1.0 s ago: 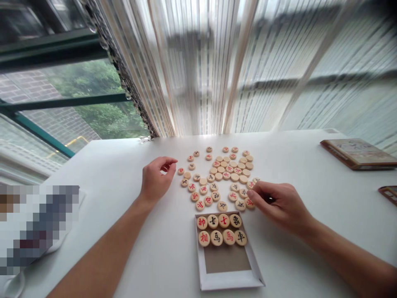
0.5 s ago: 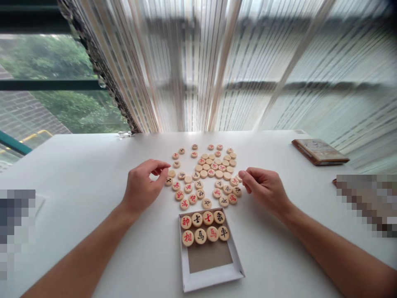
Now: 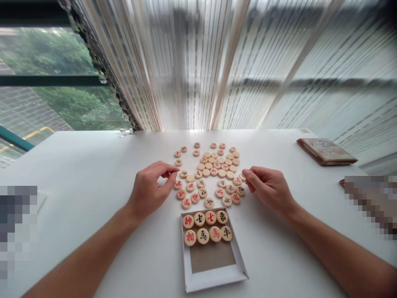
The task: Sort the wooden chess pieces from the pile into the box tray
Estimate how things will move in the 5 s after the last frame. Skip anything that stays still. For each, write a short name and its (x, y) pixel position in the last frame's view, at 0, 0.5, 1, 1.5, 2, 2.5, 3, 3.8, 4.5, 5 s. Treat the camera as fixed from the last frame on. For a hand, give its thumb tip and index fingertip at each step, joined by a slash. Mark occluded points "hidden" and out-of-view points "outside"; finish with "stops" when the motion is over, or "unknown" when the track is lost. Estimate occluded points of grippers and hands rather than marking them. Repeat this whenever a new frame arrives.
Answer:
round wooden chess piece with black character: (184, 174) (184, 174) (184, 174) (183, 171) (182, 168) (195, 183) (195, 185) (197, 188) stops
left hand: (175, 173)/(178, 173) (175, 173)/(179, 173) (175, 172)/(181, 169) (184, 175)/(190, 172) (181, 172)/(187, 165) (203, 187)/(199, 181) (204, 191)/(199, 182) (206, 194)/(202, 185) (208, 197)/(203, 186) (209, 197)/(204, 187)
right hand: (243, 171)/(252, 190) (242, 172)/(252, 191) (240, 173)/(251, 193) (238, 173)/(250, 194) (238, 174)/(250, 194) (232, 187)/(246, 204) (225, 222)/(230, 224) (221, 240)/(218, 232) (219, 238)/(219, 233) (218, 236)/(219, 233)

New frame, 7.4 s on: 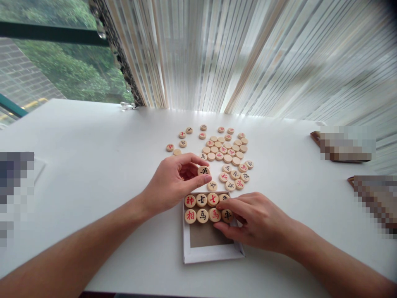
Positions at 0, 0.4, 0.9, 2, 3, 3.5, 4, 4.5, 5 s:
round wooden chess piece with black character: (204, 171) (204, 172) (204, 172) (227, 202) (230, 193) (229, 197) (235, 205) (233, 207) (233, 203)
left hand: (214, 180)/(210, 170) (214, 180)/(209, 170) (215, 180)/(210, 170) (238, 217)/(230, 195) (235, 199)/(246, 183) (230, 208)/(237, 186) (233, 219)/(256, 200) (236, 220)/(252, 198) (231, 213)/(244, 193)
right hand: (217, 219)/(219, 214) (215, 234)/(213, 220) (214, 236)/(210, 225) (229, 203)/(240, 225) (232, 198)/(229, 191) (226, 216)/(229, 195) (226, 220)/(235, 213) (229, 219)/(236, 213) (236, 230)/(234, 208)

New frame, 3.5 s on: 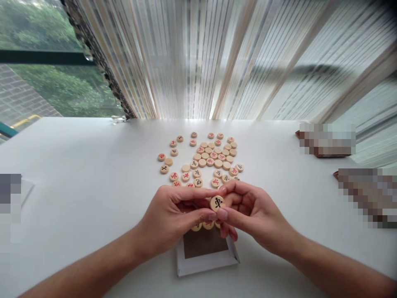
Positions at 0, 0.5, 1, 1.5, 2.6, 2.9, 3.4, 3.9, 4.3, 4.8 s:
round wooden chess piece with black character: (217, 204) (222, 211) (221, 214) (220, 209) (220, 210) (220, 207) (216, 202) stops
left hand: (219, 215)/(224, 192) (222, 226)/(240, 205) (224, 226)/(237, 203) (220, 220)/(229, 199) (220, 222)/(232, 203) (221, 217)/(233, 202) (219, 209)/(226, 193) (220, 210)/(222, 193) (217, 212)/(216, 197) (217, 205)/(222, 190)
right hand: (213, 224)/(217, 201) (213, 227)/(224, 219) (215, 226)/(225, 219) (222, 237)/(222, 214) (216, 229)/(223, 219) (215, 233)/(219, 215) (217, 223)/(220, 200) (216, 221)/(216, 196) (217, 213)/(218, 194) (218, 210)/(216, 193)

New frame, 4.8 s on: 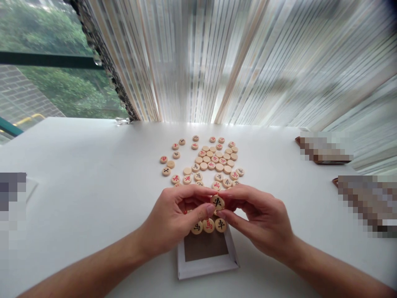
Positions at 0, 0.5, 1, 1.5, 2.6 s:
round wooden chess piece with black character: (217, 203) (219, 203) (220, 211) (222, 217) (222, 217)
left hand: (219, 208)/(223, 194) (220, 210)/(230, 202) (221, 220)/(228, 204) (227, 228)/(228, 211) (225, 227)/(227, 209)
right hand: (219, 213)/(218, 197) (217, 219)/(222, 210) (216, 230)/(222, 219) (217, 219)/(225, 224) (220, 228)/(222, 221)

